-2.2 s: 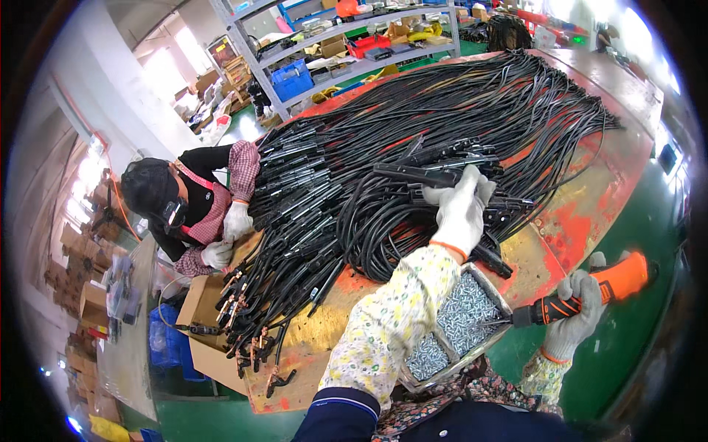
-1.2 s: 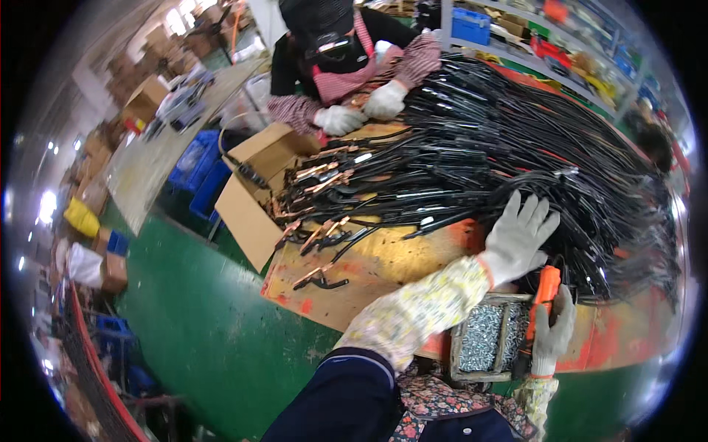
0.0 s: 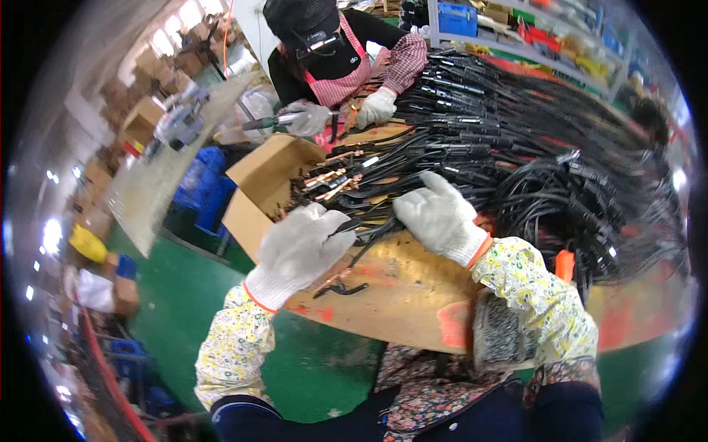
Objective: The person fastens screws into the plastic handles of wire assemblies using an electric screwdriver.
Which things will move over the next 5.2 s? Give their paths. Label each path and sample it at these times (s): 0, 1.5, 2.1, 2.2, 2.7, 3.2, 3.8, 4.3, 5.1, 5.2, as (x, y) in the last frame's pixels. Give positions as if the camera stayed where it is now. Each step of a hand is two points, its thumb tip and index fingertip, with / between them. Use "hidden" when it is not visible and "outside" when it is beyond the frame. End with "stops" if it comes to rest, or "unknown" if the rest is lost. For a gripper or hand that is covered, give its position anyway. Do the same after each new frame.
orange electric screwdriver: (564, 271) (564, 271) (564, 271) (564, 271) (564, 271) (564, 271) (564, 271) (564, 271) (602, 307) (597, 300)
black cable with clamp handle: (382, 229) (477, 239) (474, 243) (475, 246) (474, 246) (483, 257) (488, 255) (453, 227) (472, 250) (472, 250)
left hand: (349, 233)/(338, 232) (461, 241)/(446, 203) (455, 245)/(442, 206) (453, 243)/(440, 206) (455, 247)/(439, 215) (466, 251)/(457, 219) (473, 252)/(464, 217) (483, 265)/(467, 237) (479, 266)/(486, 287) (480, 266)/(485, 286)
right hand: (412, 212)/(411, 210) (482, 166)/(473, 155) (471, 163)/(457, 148) (476, 164)/(464, 147) (473, 168)/(466, 163) (487, 181)/(475, 167) (498, 173)/(487, 167) (552, 237)/(568, 195) (627, 295)/(625, 264) (622, 296)/(620, 265)

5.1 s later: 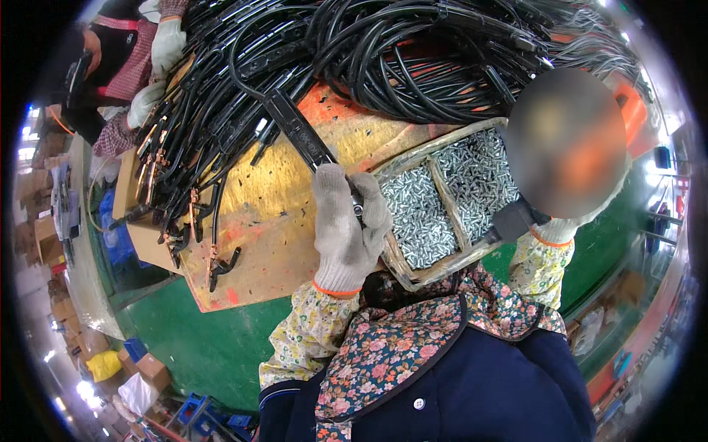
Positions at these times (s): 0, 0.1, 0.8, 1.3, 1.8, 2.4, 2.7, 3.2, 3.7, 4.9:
orange electric screwdriver: (575, 168) (564, 160) (556, 168) (583, 164) (574, 167) (556, 165) (577, 185) (567, 184) (566, 172) (570, 180)
black cable with clamp handle: (311, 149) (309, 149) (314, 149) (337, 141) (334, 143) (334, 146) (342, 142) (345, 139) (355, 134) (203, 221)
left hand: (330, 166)/(364, 184) (329, 169)/(363, 183) (368, 161)/(365, 173) (331, 172)/(396, 189) (324, 175)/(401, 195) (329, 185)/(391, 196) (327, 179)/(404, 184) (332, 180)/(408, 183) (335, 186)/(374, 155) (255, 261)/(225, 230)
right hand: (618, 147)/(594, 89) (610, 150)/(587, 91) (570, 152)/(560, 102) (619, 150)/(613, 98) (605, 152)/(615, 98) (557, 144)/(554, 126) (625, 174)/(625, 97) (602, 174)/(651, 104) (592, 160)/(590, 63) (583, 162)/(580, 109)

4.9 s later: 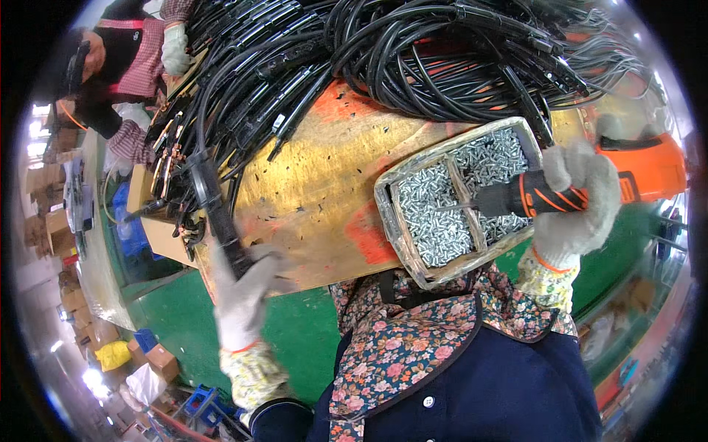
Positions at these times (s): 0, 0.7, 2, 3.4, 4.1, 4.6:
orange electric screwdriver: (586, 182) (560, 173) (598, 208) (606, 178) (634, 191) (594, 151)
black cable with clamp handle: (219, 215) (333, 150) (363, 147) (349, 143) (361, 151) (364, 140)
left hand: (271, 257)/(241, 225) (335, 175)/(372, 152) (355, 177)/(422, 198) (405, 174)/(392, 148) (430, 174)/(399, 163) (434, 183)/(399, 163)
right hand: (600, 165)/(597, 111) (541, 160)/(559, 111) (615, 191)/(627, 109) (586, 152)/(607, 121) (662, 183)/(665, 129) (623, 134)/(629, 72)

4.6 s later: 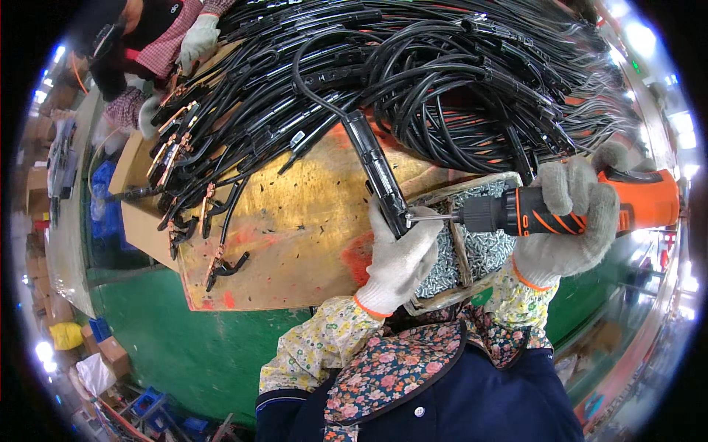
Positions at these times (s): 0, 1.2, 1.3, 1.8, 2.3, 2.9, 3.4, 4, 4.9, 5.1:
orange electric screwdriver: (581, 207) (602, 218) (594, 222) (577, 225) (572, 261) (566, 207) (561, 201) (627, 263) (534, 205) (514, 194)
black cable with clamp handle: (377, 172) (381, 171) (380, 172) (384, 171) (391, 173) (396, 174) (396, 172) (366, 181) hidden hidden
left hand: (436, 220)/(404, 198) (420, 208)/(405, 197) (438, 216)/(406, 196) (438, 217)/(405, 195) (443, 213)/(407, 197) (443, 221)/(409, 196) (441, 224)/(410, 195) (422, 222)/(396, 189) (427, 204)/(417, 164) (282, 250)/(272, 226)
right hand: (605, 196)/(618, 150) (625, 208)/(638, 163) (622, 208)/(638, 160) (590, 221)/(609, 157) (564, 206)/(590, 238) (544, 192)/(573, 151) (544, 173)/(575, 129) (619, 255)/(641, 200) (527, 203)/(556, 162) (516, 191)/(542, 158)

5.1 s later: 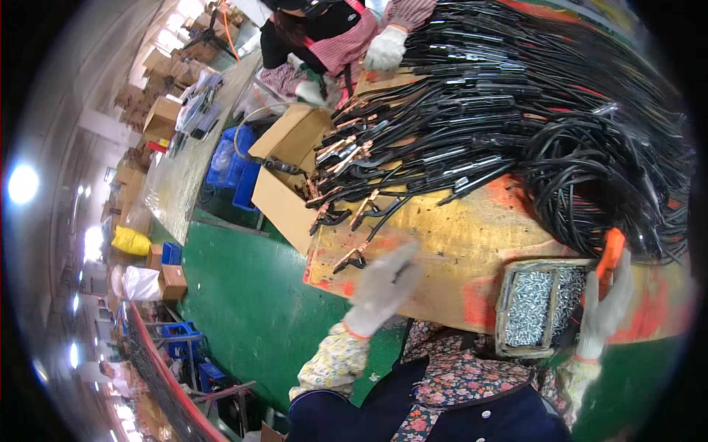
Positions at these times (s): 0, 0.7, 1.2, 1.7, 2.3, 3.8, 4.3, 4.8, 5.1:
orange electric screwdriver: (600, 278) (609, 261) (609, 261) (609, 261) (609, 261) (609, 261) (595, 279) (632, 305) (632, 315)
black cable with clamp handle: hidden (393, 192) (363, 267) (434, 255) (533, 241) (553, 232) (441, 205) (497, 222) (498, 222)
left hand: (416, 264)/(414, 243) (321, 232)/(318, 226) (327, 284)/(332, 260) (419, 243)/(425, 211) (517, 224)/(512, 184) (523, 254)/(531, 223) (461, 232)/(453, 208) (507, 250)/(507, 271) (526, 264)/(516, 259)
right hand: (602, 276)/(628, 252) (477, 176)/(470, 154) (397, 265)/(384, 241) (463, 226)/(471, 222) (572, 129)/(548, 113) (578, 140)/(569, 133) (588, 294)/(614, 272) (650, 298)/(655, 256) (636, 310)/(655, 270)

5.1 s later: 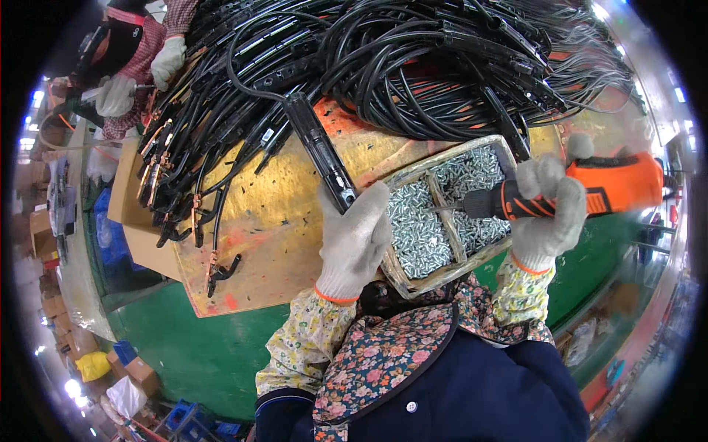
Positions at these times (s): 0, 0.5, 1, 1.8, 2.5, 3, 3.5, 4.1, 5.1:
orange electric screwdriver: (570, 192) (557, 195) (580, 182) (567, 201) (549, 205) (620, 227) (588, 215) (610, 193) (545, 145)
black cable with clamp handle: (323, 157) (327, 151) (347, 155) (345, 155) (349, 152) (344, 159) (340, 158) (334, 150) (348, 148)
left hand: (383, 187)/(371, 185) (390, 186)/(362, 177) (324, 179)/(396, 203) (327, 180)/(399, 199) (331, 173)/(396, 191) (336, 187)/(394, 206) (320, 182)/(384, 199) (402, 183)/(378, 178) (409, 185)/(387, 172)
right hand: (575, 185)/(578, 125) (543, 178)/(555, 136) (624, 169)/(617, 120) (583, 190)/(590, 121) (501, 199)/(529, 145) (616, 247)/(663, 176) (582, 195)/(601, 172) (638, 177)/(639, 140) (559, 111)/(567, 65)

